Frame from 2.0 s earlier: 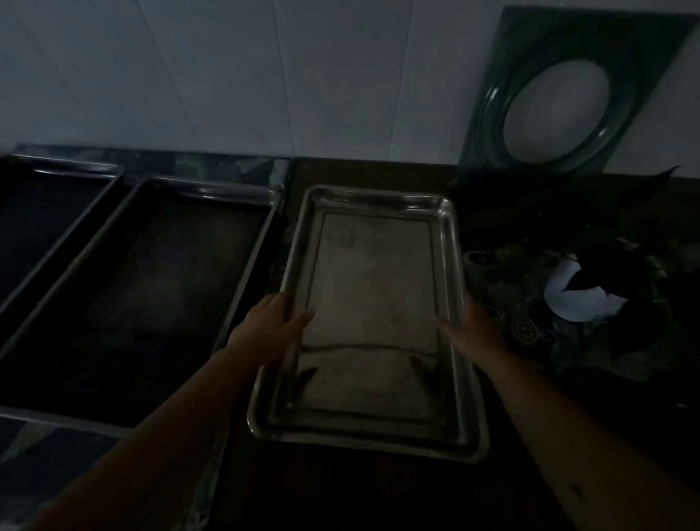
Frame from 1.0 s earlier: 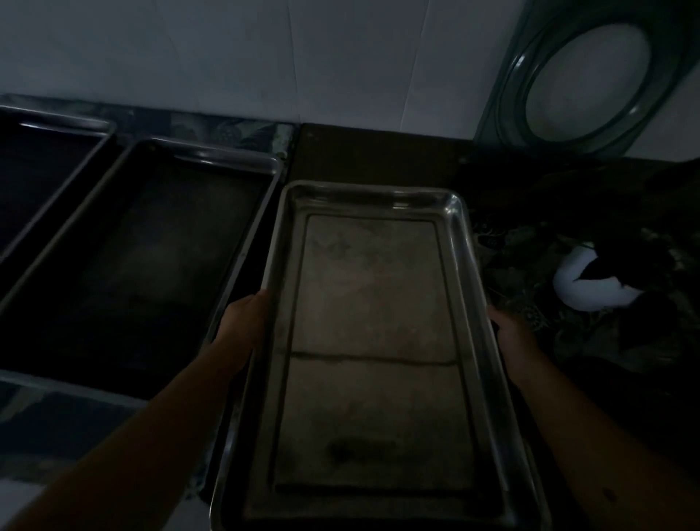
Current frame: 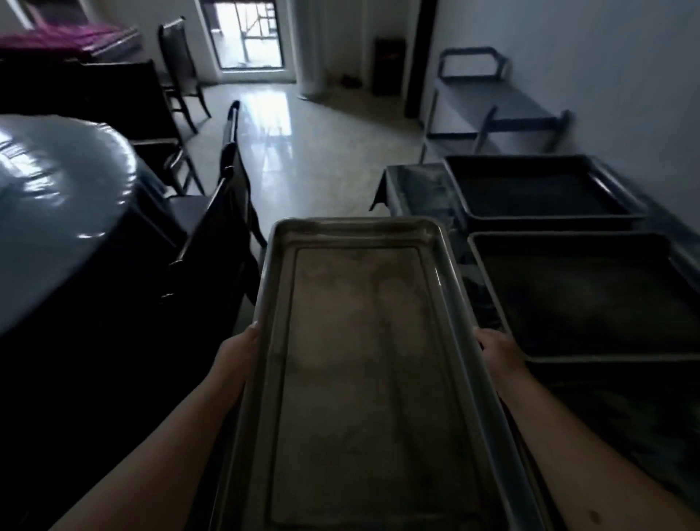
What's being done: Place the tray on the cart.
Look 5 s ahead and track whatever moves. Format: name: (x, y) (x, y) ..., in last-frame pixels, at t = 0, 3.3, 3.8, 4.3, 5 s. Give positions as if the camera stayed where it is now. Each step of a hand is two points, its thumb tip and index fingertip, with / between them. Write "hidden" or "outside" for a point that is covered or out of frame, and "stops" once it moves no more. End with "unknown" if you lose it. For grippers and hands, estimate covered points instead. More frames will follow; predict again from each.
shiny steel tray: (364, 367) (404, 132) (436, 136) (459, 125) (462, 122)
right hand: (468, 345)/(465, 345) (412, 91)/(406, 90) (461, 98)/(457, 100) (498, 93)/(494, 99) (493, 86)/(492, 93)

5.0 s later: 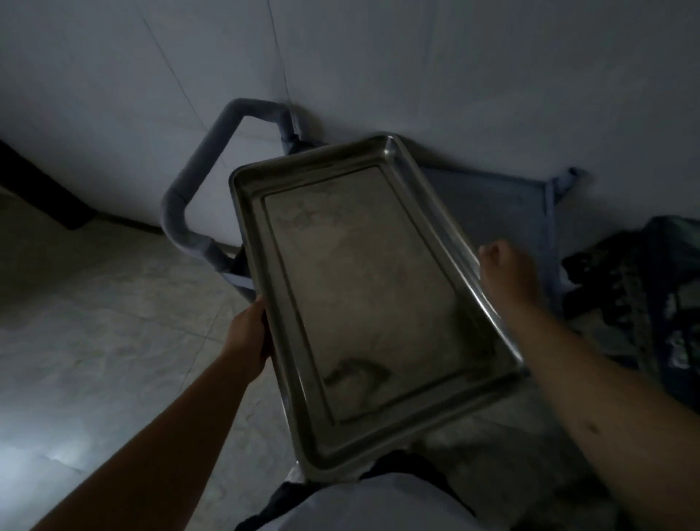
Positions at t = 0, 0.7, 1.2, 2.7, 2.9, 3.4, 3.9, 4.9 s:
shiny steel tray: (366, 287) (365, 278) (375, 248) (400, 228) (402, 229) (414, 228) stops
left hand: (272, 296)/(285, 309) (292, 361)/(302, 354) (394, 346)/(396, 348) (356, 284)/(352, 283) (358, 283)/(353, 276) (330, 364)/(340, 306) outside/(568, 510) outside
right hand: (482, 251)/(486, 263) (430, 427)/(417, 430) (528, 330)/(519, 333) (440, 304)/(452, 310) (441, 302)/(452, 302) (364, 376)/(417, 336) outside outside

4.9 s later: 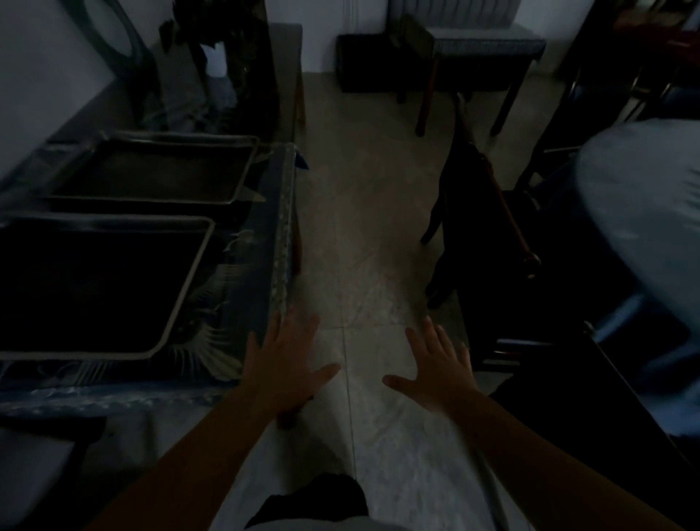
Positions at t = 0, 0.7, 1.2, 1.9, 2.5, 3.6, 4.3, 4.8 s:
dark deep metal tray: (159, 171) (159, 171) (159, 171) (171, 171) (209, 172) (220, 203) (247, 178) (308, 216)
left hand: (340, 361)/(313, 309) (352, 205)/(333, 185) (326, 146)/(306, 142) (249, 171)/(239, 188) (285, 173)/(285, 184) (182, 194)/(200, 202) (240, 134)/(245, 143) (372, 180)/(365, 189)
right hand: (383, 375)/(410, 323) (377, 217)/(395, 201) (349, 161)/(353, 147) (256, 154)/(254, 158) (291, 147)/(288, 148) (207, 135)/(212, 139) (219, 92)/(218, 103) (247, 147)/(255, 159)

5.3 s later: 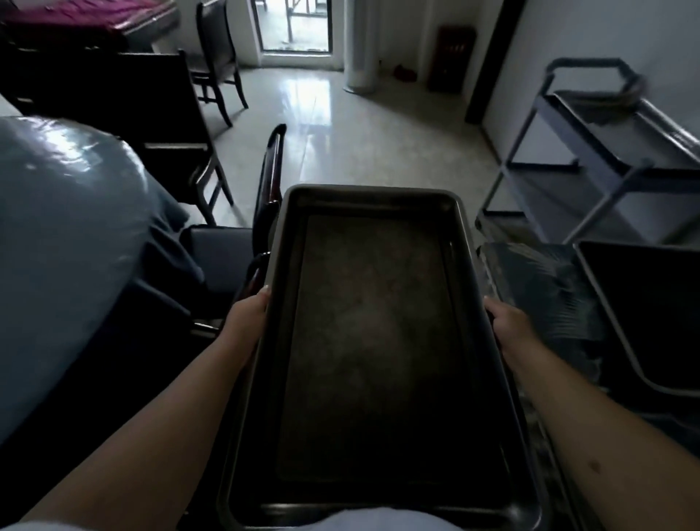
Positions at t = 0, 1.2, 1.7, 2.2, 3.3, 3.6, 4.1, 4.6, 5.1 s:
dark deep metal tray: (377, 345) (385, 152) (406, 112) (435, 98) (449, 126) (482, 151) (515, 191) (525, 197) (529, 185)
left hand: (271, 284)/(281, 305) (330, 122)/(336, 133) (365, 80)/(366, 91) (412, 62)/(407, 75) (464, 101)/(457, 106) (493, 126)/(485, 134) (515, 165)/(508, 169) (527, 171)/(520, 175) (518, 166)/(513, 175)
right hand: (481, 297)/(471, 306) (447, 132)/(439, 142) (459, 99)/(454, 107) (487, 95)/(481, 100) (479, 155)/(469, 156) (519, 180)/(507, 180) (544, 220)/(537, 222) (556, 225)/(550, 222) (537, 210)/(543, 222)

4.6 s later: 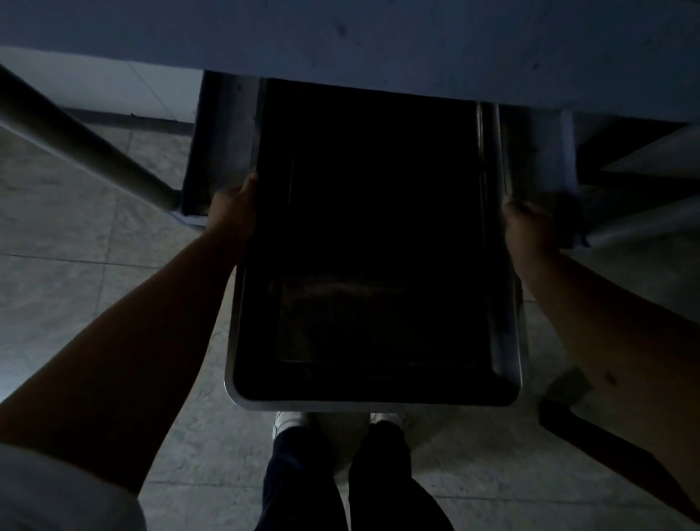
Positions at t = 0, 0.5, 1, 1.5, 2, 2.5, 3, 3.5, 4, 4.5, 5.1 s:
dark deep metal tray: (377, 230) (382, 233) (376, 231) (358, 179) (382, 170) (408, 147) (404, 150) (392, 136) (399, 168) stops
left hand: (261, 174)/(268, 200) (257, 212)/(276, 232) (261, 262)/(274, 264) (328, 298)/(340, 300) (395, 263)/(399, 257) (445, 224)/(446, 221) (327, 218)/(309, 203) (332, 200)/(309, 198) (364, 250)/(336, 189) unknown
right hand: (504, 201)/(496, 214) (516, 265)/(551, 265) (476, 370)/(467, 373) (539, 256)/(533, 265) (528, 267)/(511, 279) (554, 227)/(548, 236) (457, 226)/(463, 222) (456, 213)/(465, 212) (429, 267)/(470, 212) outside/(606, 311) unknown

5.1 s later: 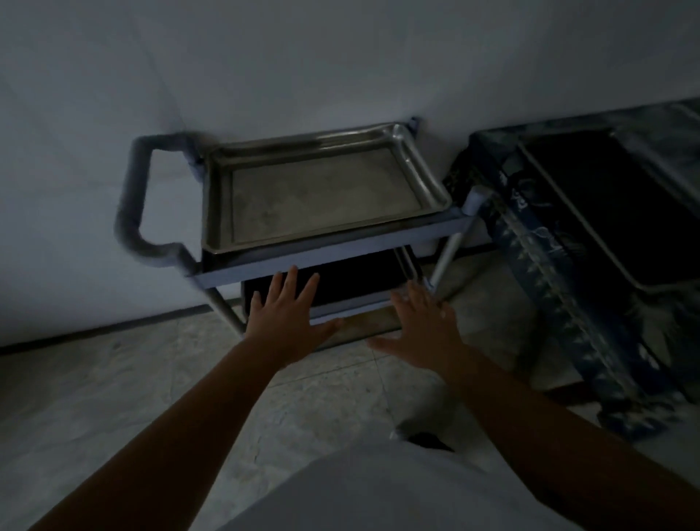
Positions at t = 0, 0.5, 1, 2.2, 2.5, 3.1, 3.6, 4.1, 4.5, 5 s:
dark deep metal tray: (618, 206) (618, 206) (618, 206) (618, 206) (618, 206) (618, 206) (613, 206) (647, 242) (660, 261) (609, 273)
left hand: (340, 318)/(313, 270) (638, 429)/(617, 348) outside outside outside outside outside/(661, 286) outside outside (624, 252)/(606, 267)
right hand: (368, 339)/(392, 287) (623, 461)/(691, 438) outside outside outside outside outside outside outside outside

